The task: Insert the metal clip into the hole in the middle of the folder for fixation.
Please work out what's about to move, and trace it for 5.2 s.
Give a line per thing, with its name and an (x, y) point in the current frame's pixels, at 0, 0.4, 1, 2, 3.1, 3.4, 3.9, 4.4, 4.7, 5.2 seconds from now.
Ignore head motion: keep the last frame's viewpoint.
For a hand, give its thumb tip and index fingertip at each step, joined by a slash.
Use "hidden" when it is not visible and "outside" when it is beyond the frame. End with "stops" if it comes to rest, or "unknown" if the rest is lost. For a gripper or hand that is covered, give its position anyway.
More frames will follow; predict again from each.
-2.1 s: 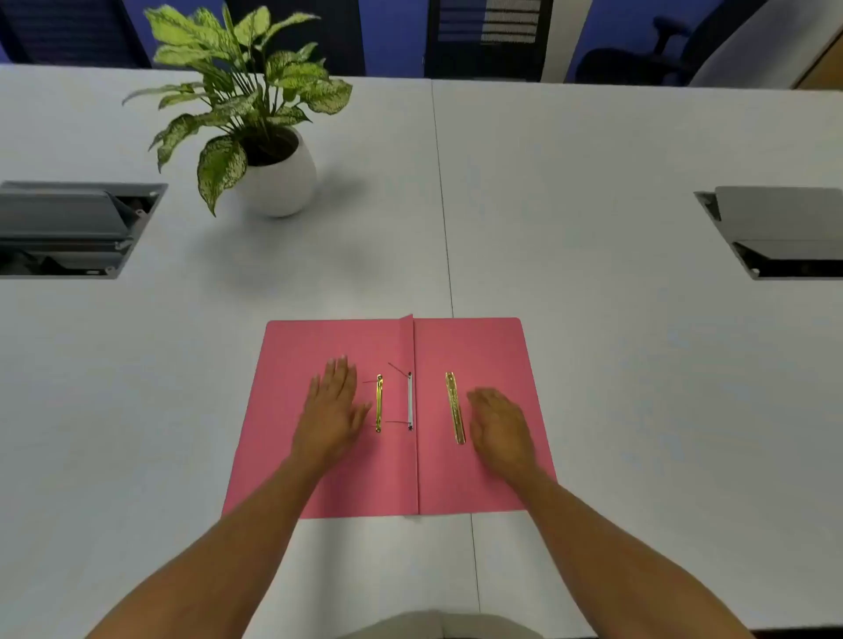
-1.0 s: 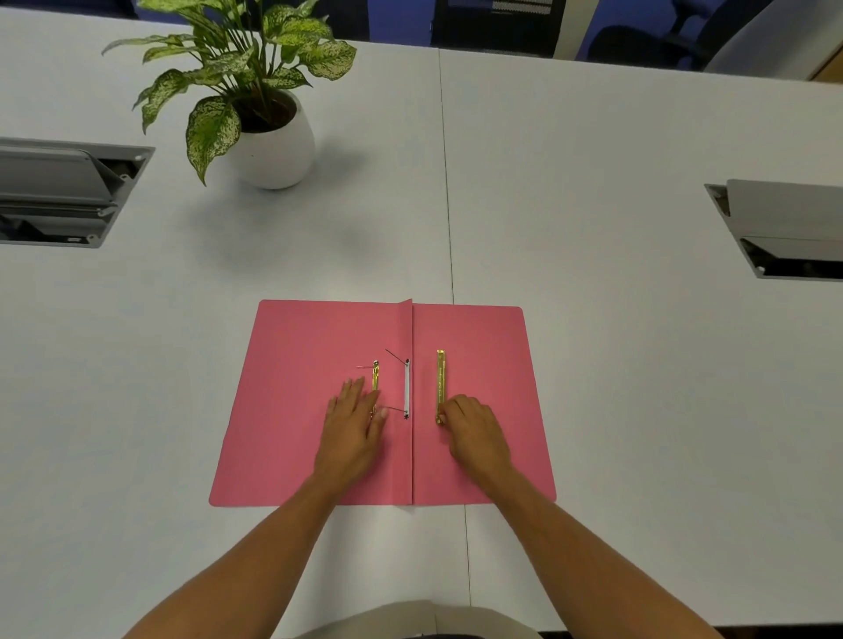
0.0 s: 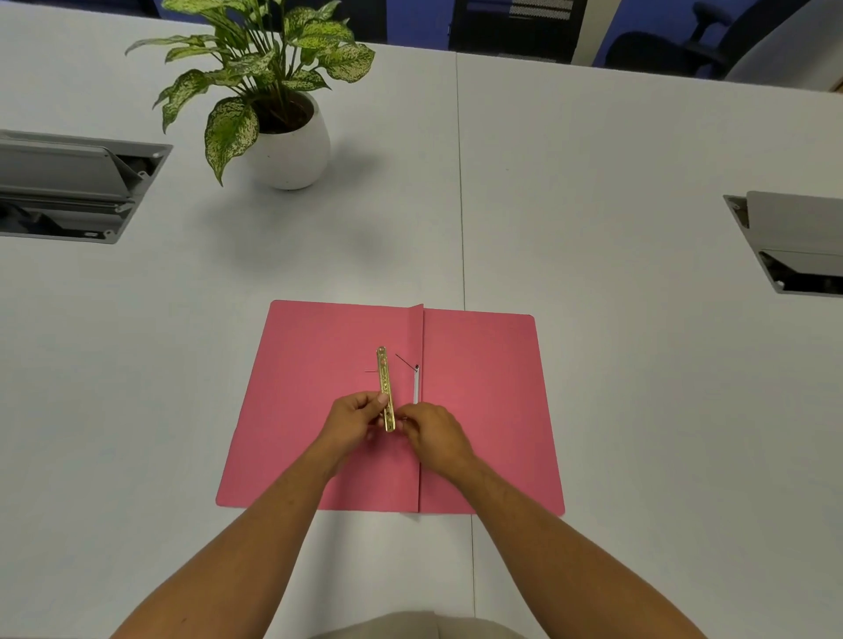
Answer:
gold metal clip bar: (386, 389) (392, 388) (398, 390) (402, 388) (410, 390) (419, 395) stops
left hand: (388, 398)/(395, 410) (393, 396)/(400, 408) (400, 399)/(407, 407) (401, 395)/(408, 405) (410, 398)/(412, 404) (422, 404)/(413, 409) (424, 400)/(418, 388) stops
right hand: (399, 422)/(389, 418) (404, 419)/(391, 419) (406, 420)/(394, 419) (409, 366)/(403, 368) (422, 373)/(413, 364) (425, 395)/(421, 381) (438, 396)/(426, 385) (424, 365)/(419, 362) (424, 361)/(417, 362) (424, 363)/(426, 360)

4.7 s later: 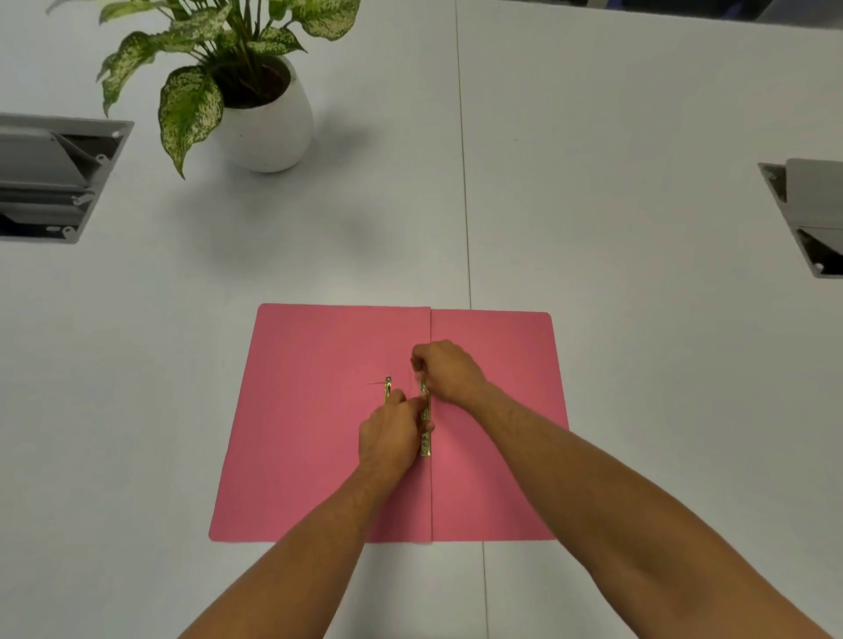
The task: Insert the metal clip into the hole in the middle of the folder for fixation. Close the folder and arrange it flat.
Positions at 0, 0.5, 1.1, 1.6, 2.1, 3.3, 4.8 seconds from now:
gold metal clip bar: (425, 415) (424, 412) (423, 411) (425, 411) (424, 409) (424, 409) (481, 404)
pink paper folder: (406, 420) (406, 420) (406, 420) (406, 420) (406, 420) (406, 420) (463, 412)
left hand: (427, 414)/(425, 409) (424, 411)/(426, 403) (429, 413)/(424, 409) (428, 439)/(429, 433) (427, 453)/(422, 452) (427, 459)/(426, 472) (378, 440)/(346, 410)
right hand: (426, 371)/(419, 371) (427, 371)/(429, 369) (435, 422)/(425, 410) (423, 431)/(430, 422) (426, 433)/(431, 419) (427, 437)/(430, 420) (490, 432)/(484, 419)

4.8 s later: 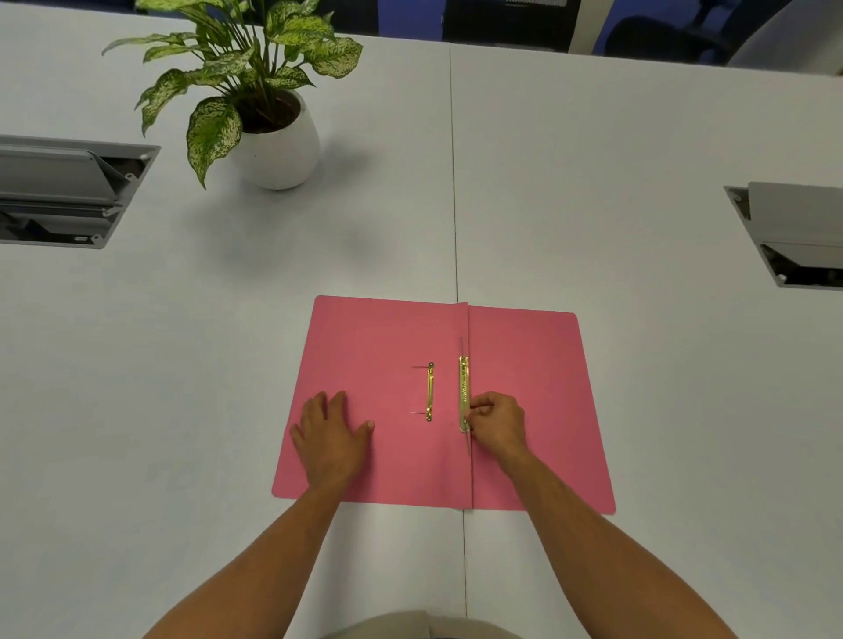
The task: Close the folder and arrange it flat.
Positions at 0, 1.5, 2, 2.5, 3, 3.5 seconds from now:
pink paper folder: (449, 403) (478, 360) (485, 376) (460, 387) (422, 342) (391, 284)
left hand: (369, 425)/(341, 399) (445, 381)/(438, 369) (427, 392)/(397, 379) (402, 414)/(398, 399) (360, 363)/(357, 345) (341, 295)/(331, 278)
right hand: (473, 420)/(468, 409) (567, 302)/(506, 307) (545, 372)/(553, 356) (509, 398)/(527, 380) (470, 352)/(493, 320) (434, 288)/(452, 263)

